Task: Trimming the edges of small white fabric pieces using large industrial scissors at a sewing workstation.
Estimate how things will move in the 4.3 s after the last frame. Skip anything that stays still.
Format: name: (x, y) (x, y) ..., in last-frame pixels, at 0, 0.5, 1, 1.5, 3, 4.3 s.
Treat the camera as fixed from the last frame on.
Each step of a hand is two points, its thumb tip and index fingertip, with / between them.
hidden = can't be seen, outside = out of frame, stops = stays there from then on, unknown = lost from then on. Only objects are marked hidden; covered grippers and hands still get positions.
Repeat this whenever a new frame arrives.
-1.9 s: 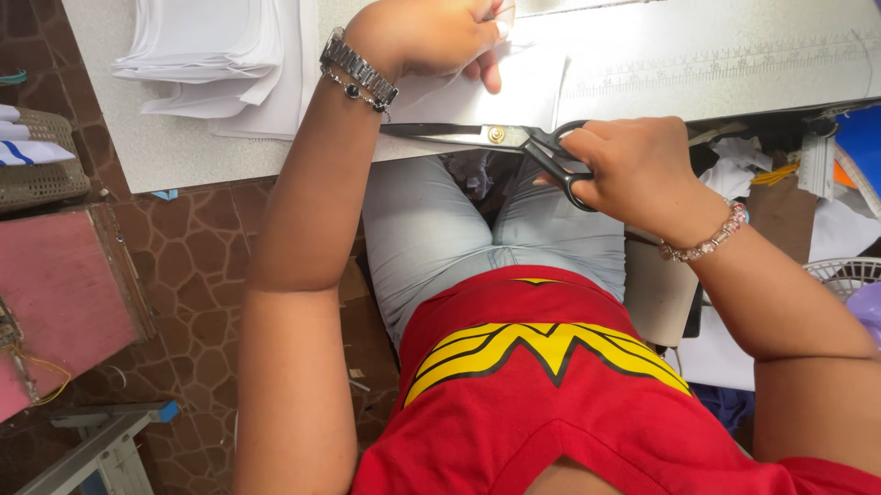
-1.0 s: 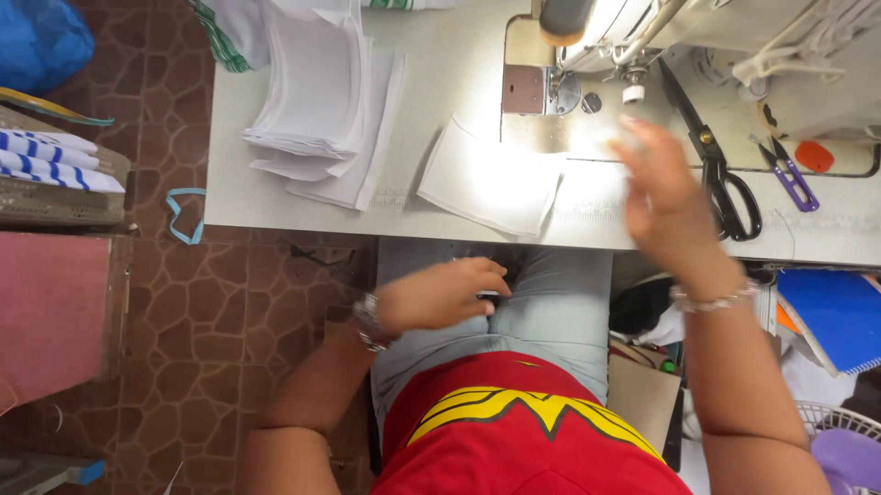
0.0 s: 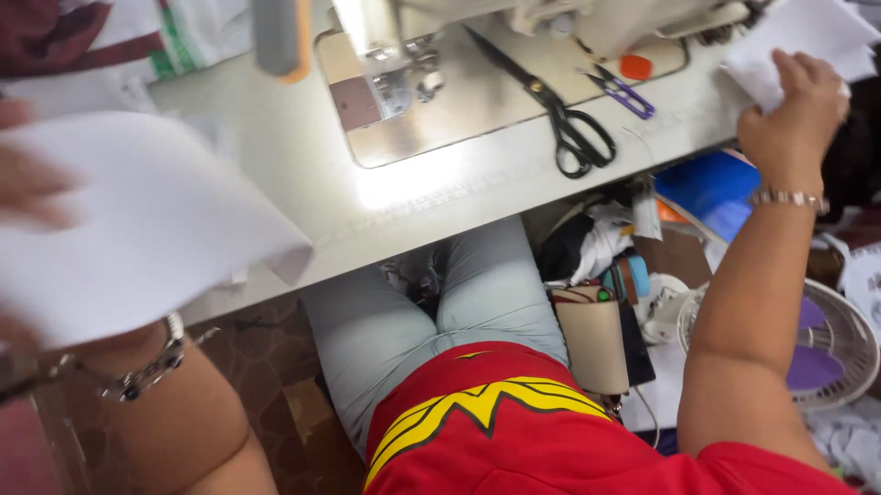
large black scissors: (537, 87) (525, 108) (491, 275) (442, 259) (506, 300) (507, 229)
white fabric piece: (787, 48) (711, 92) hidden hidden hidden hidden
white fabric piece: (138, 220) (378, 195) (386, 210) (390, 222) (348, 201) (360, 209)
left hand: (96, 201)/(101, 188) (404, 165)/(402, 138) (418, 217)/(399, 182) (431, 224)/(402, 182) (337, 227)/(380, 195) (397, 238)/(402, 244)
right hand: (757, 108)/(775, 54) (568, 171)/(573, 142) (559, 310)/(560, 316) (505, 302)/(508, 316) (575, 346)/(584, 342) (565, 259)/(606, 237)

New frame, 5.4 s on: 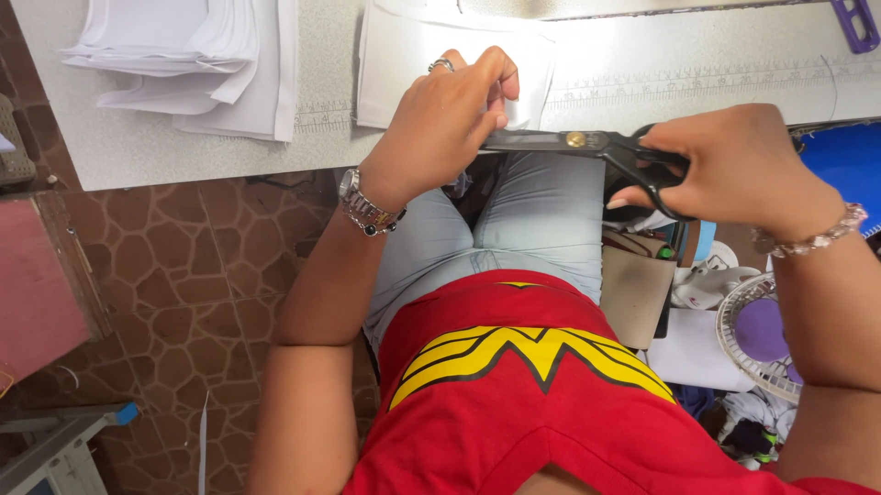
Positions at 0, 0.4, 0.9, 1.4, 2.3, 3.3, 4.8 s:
large black scissors: (575, 139) (569, 133) (559, 138) (520, 130) (684, 143) (669, 134) (653, 120)
thin white fabric strip: hidden (484, 95) (484, 95) (484, 95) (508, 214) hidden hidden
left hand: (488, 110)/(501, 103) (442, 80)/(440, 71) (432, 112)/(427, 123) (427, 107)/(427, 115) (491, 219)/(489, 224) (477, 141)/(494, 124) (512, 118)/(508, 125)
right hand: (614, 198)/(687, 178) (609, 182)/(662, 178) (595, 192)/(664, 178) (561, 184)/(624, 171) (692, 211)/(712, 204) (698, 202)/(741, 155) (687, 157)/(745, 155)

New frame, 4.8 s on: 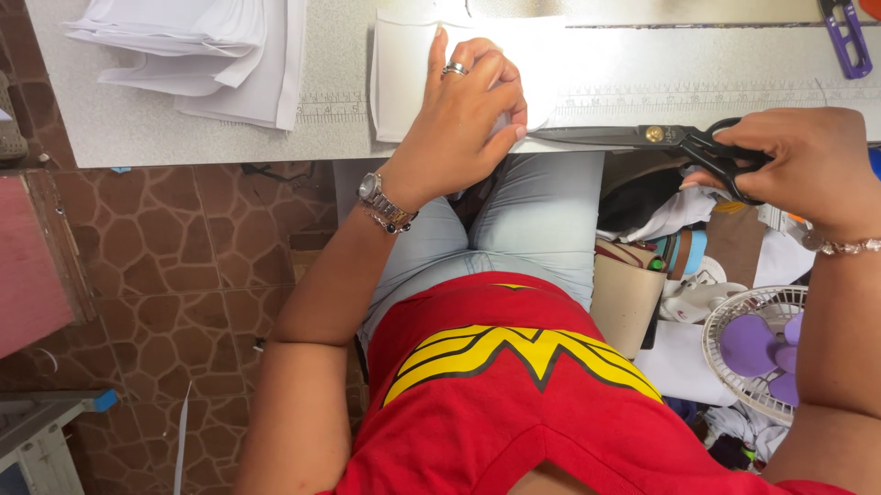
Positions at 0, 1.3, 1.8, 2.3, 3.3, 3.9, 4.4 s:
large black scissors: (654, 133) (598, 129) (578, 138) (604, 138) (544, 143) (519, 142) (654, 174)
white fabric piece: (468, 80) (467, 79) (464, 81) (464, 84) (469, 86) (463, 76) (476, 59)
thin white fabric strip: hidden hidden (475, 130) (475, 130) (475, 130) (475, 130) (500, 88)
left hand: (517, 122)/(512, 128) (452, 117)/(441, 130) (454, 113)/(441, 133) (458, 134)/(444, 144) (451, 117)/(448, 128) (458, 87)/(455, 92) (478, 89)/(495, 92)
right hand: (685, 171)/(741, 173) (637, 164)/(696, 162) (615, 186)/(680, 173) (638, 182)/(700, 171) (579, 197)/(646, 177) (554, 196)/(588, 182) (674, 241)/(698, 235)

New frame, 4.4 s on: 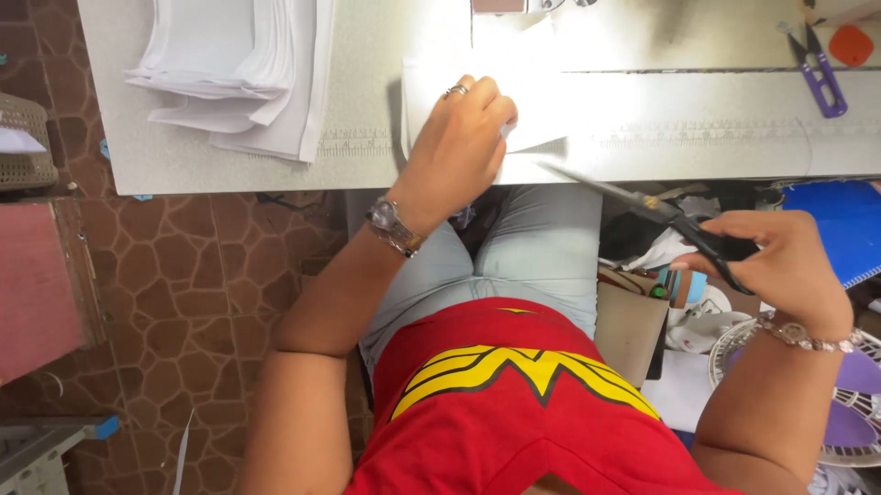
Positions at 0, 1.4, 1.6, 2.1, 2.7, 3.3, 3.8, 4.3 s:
large black scissors: (651, 205) (719, 4) stops
white fabric piece: (485, 103) (668, 113) outside outside hidden hidden hidden hidden
thin white fabric strip: (507, 129) (527, 260) hidden hidden hidden hidden hidden hidden
left hand: (486, 128)/(501, 131) (509, 244)/(507, 250) (473, 206)/(474, 191) (506, 232)/(505, 212) (621, 386)/(671, 367) (546, 190)/(564, 156) (601, 265)/(610, 213) outside
right hand: (673, 267)/(695, 263) (770, 124)/(805, 79) outside outside (735, 69)/(737, 49) (678, 74)/(677, 53) (680, 72)/(675, 59) (676, 77)/(670, 69)

